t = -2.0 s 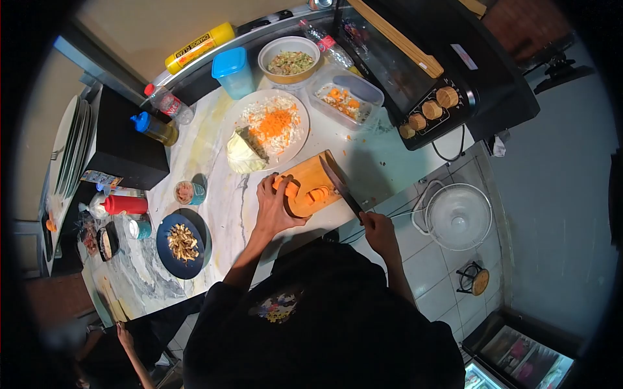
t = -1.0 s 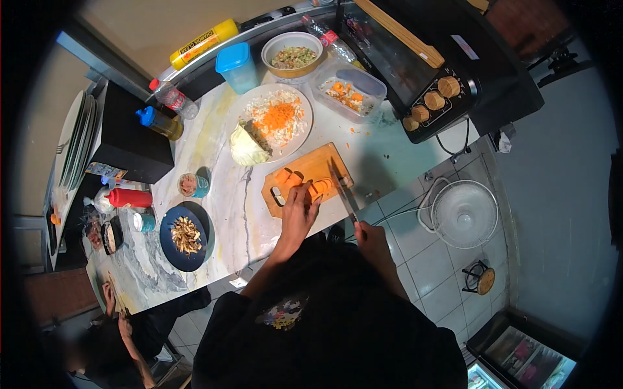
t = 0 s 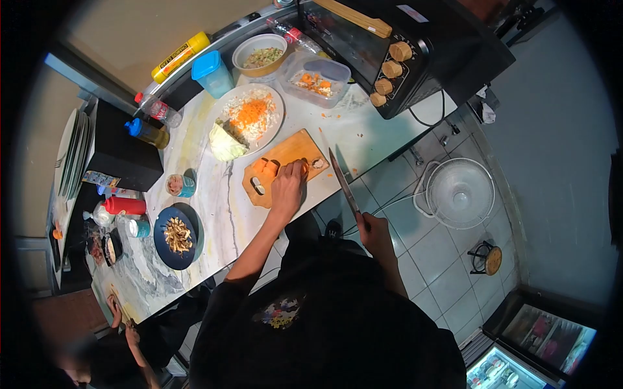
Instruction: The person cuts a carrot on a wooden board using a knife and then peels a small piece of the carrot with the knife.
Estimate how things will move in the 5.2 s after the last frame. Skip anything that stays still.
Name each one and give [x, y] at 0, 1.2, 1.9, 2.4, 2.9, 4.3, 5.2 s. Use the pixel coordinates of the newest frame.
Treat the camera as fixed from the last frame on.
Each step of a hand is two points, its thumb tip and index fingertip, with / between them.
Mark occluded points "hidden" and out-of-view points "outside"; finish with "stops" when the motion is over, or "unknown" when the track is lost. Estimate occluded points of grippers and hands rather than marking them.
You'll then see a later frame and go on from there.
large kitchen knife: [346, 187] [335, 180] [306, 181] [301, 173] [299, 170] [293, 167] [288, 166]
thick carrot piece: [300, 171] [282, 149] [287, 173] [282, 168] [285, 166] stops
left hand: [303, 174]/[300, 164] [292, 150]/[286, 138] [297, 173]/[287, 165] [288, 174]/[286, 166] stops
right hand: [357, 217]/[362, 226] [349, 209]/[352, 220] [321, 210]/[327, 210] [319, 198]/[322, 201] [315, 200]/[319, 212] [307, 184]/[311, 198] [305, 186]/[310, 198]

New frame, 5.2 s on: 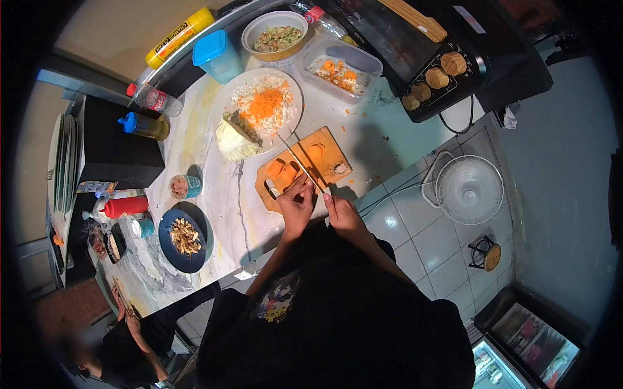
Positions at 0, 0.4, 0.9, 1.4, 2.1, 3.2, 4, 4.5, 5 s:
large kitchen knife: [307, 171] [307, 171] [305, 170] [305, 169] [323, 165] [324, 160] [326, 154] [321, 149] [325, 155]
thick carrot piece: [311, 183] [313, 183] [312, 182] [312, 182] [322, 179] [324, 173] [325, 167] [324, 168] [325, 173]
left hand: [310, 183]/[307, 172] [309, 181]/[305, 172] [307, 180]/[305, 171] [308, 183]/[304, 172] [321, 176]/[319, 167] [321, 171]/[322, 161] [322, 167]/[322, 162] [320, 166]/[319, 157] [322, 170]/[321, 159]
right hand: [326, 196]/[330, 206] [325, 205]/[323, 193] [324, 201]/[322, 189] [323, 204]/[322, 194] [333, 194]/[330, 204] [329, 188]/[328, 194] [332, 176]/[327, 190] [331, 176]/[329, 191] [332, 183]/[325, 190]

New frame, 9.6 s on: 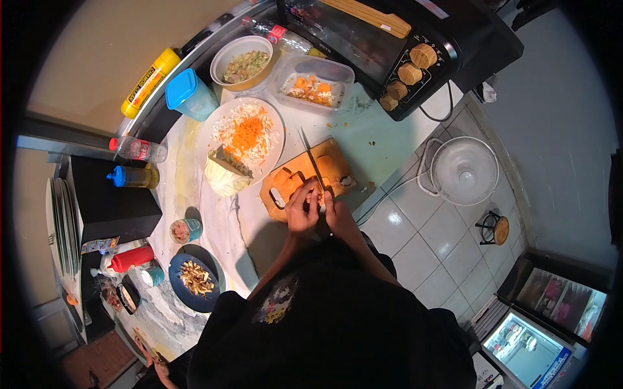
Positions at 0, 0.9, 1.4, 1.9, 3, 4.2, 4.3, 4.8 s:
left hand: [312, 190]/[312, 181] [314, 192]/[313, 180] [316, 191]/[314, 180] [316, 190]/[313, 180] [316, 191]/[313, 188] [317, 193]/[312, 195] stops
right hand: [325, 194]/[325, 211] [327, 190]/[318, 200] [329, 191]/[326, 210] [325, 194]/[318, 203] [323, 197]/[321, 210] stops

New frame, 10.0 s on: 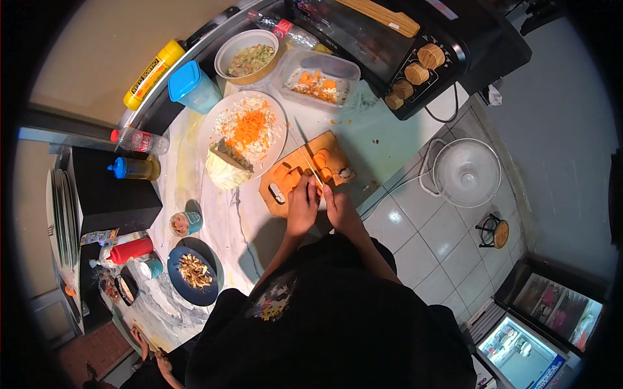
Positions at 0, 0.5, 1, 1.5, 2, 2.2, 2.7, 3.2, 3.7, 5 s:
large kitchen knife: [311, 165] [309, 167] [308, 167] [310, 164] [313, 161] [314, 163] [321, 164] [329, 153] [309, 153] [312, 153]
left hand: [314, 179]/[315, 186] [315, 180]/[315, 185] [313, 180]/[315, 182] [314, 179]/[315, 187] [314, 181]/[315, 186] [313, 182]/[316, 181] [319, 187]/[318, 182] [309, 187]/[310, 183] [305, 190]/[310, 176] [310, 191]/[315, 179]
right hand: [327, 187]/[328, 203] [324, 188]/[320, 198] [323, 190]/[321, 200] [326, 188]/[326, 205] [329, 185]/[330, 209] [331, 185]/[331, 210] [338, 187]/[337, 207] [349, 186]/[344, 221] [336, 199]/[329, 233] [338, 207]/[328, 228]

